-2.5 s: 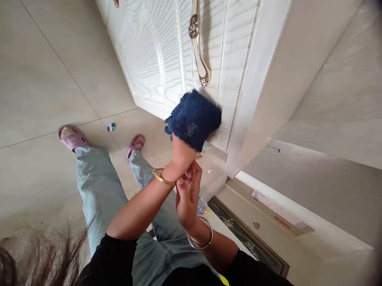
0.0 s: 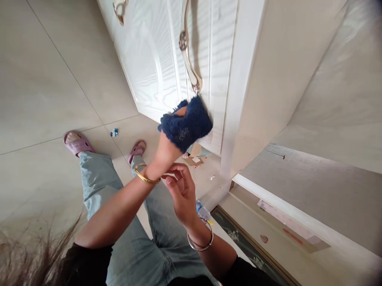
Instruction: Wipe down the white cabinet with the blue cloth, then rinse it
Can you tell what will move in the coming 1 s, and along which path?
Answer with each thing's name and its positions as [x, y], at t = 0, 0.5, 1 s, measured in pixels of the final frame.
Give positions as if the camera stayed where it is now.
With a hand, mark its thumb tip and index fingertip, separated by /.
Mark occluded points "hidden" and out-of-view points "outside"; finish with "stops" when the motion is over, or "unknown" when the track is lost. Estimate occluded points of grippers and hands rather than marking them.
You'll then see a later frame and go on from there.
right hand: [169, 175]/[170, 169] [179, 170]/[179, 167] [176, 186]/[183, 170]

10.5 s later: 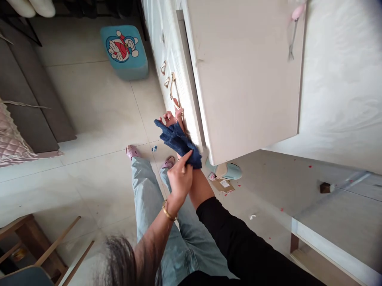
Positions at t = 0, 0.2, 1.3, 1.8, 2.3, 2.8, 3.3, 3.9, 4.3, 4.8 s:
dark blue cloth: [179, 142] [149, 161] [184, 145] [197, 136] [193, 137] [199, 143] [199, 140] [198, 147] stops
white cabinet drawer with ornate handle: hidden [182, 90] [190, 95] stops
left hand: [184, 163]/[187, 150] [138, 162]/[138, 157] [196, 151]/[200, 141] [202, 137]/[199, 135] [204, 137]/[200, 137] [206, 141]/[200, 142] [203, 139]/[198, 142] [204, 140]/[199, 143] [202, 144]/[198, 146] [200, 150]/[200, 145]

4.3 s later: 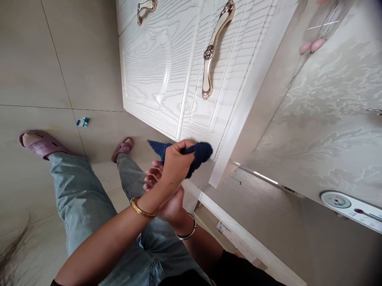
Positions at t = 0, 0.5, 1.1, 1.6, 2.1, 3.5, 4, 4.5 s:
dark blue cloth: [194, 153] [191, 150] [191, 138] [179, 133] [182, 132] [193, 145] [181, 140] [178, 138]
left hand: [199, 150]/[195, 152] [190, 156]/[194, 150] [191, 139]/[198, 134] [194, 135]/[189, 132] [195, 134]/[191, 131] [189, 141]/[189, 138] [192, 143]/[189, 137] [191, 144]/[189, 137]
right hand: [173, 172]/[159, 165] [191, 160]/[181, 152] [192, 144]/[177, 133] [184, 139]/[171, 130] [184, 140]/[167, 127] [178, 142]/[164, 129] [189, 142]/[166, 125] [192, 140]/[163, 125]

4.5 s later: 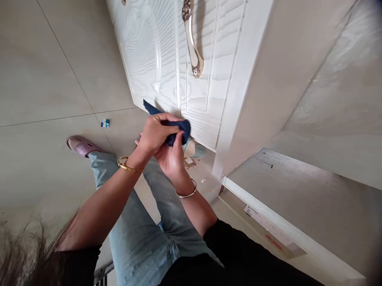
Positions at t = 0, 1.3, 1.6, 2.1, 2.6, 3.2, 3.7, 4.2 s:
dark blue cloth: [178, 130] [180, 136] [177, 138] [182, 141] [190, 147] [189, 142] stops
left hand: [193, 134]/[189, 128] [190, 140]/[189, 134] [186, 140]/[186, 134] [183, 141]/[183, 133] [198, 142]/[185, 142] [197, 141]/[188, 134] [187, 139]/[188, 137] [189, 139]/[191, 140]
right hand: [194, 130]/[163, 118] [185, 137]/[169, 126] [181, 139]/[167, 129] [182, 140]/[171, 131] [189, 147]/[180, 138] [186, 144]/[175, 136] [184, 141]/[172, 132] [187, 142]/[177, 137]

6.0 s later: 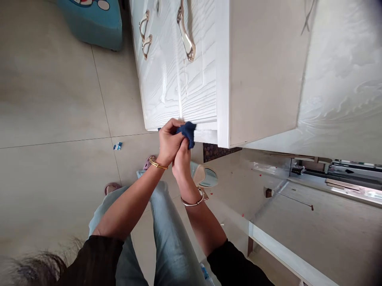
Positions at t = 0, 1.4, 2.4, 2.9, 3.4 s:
dark blue cloth: [187, 133] [189, 133] [195, 135] [188, 134] [192, 133]
left hand: [197, 127]/[187, 129] [201, 125]/[185, 128] [188, 132]/[191, 129] [189, 130]/[192, 129] [195, 125]/[191, 127]
right hand: [189, 134]/[182, 127] [186, 132]/[178, 125] [187, 140]/[179, 135] [189, 138]/[183, 133] unknown

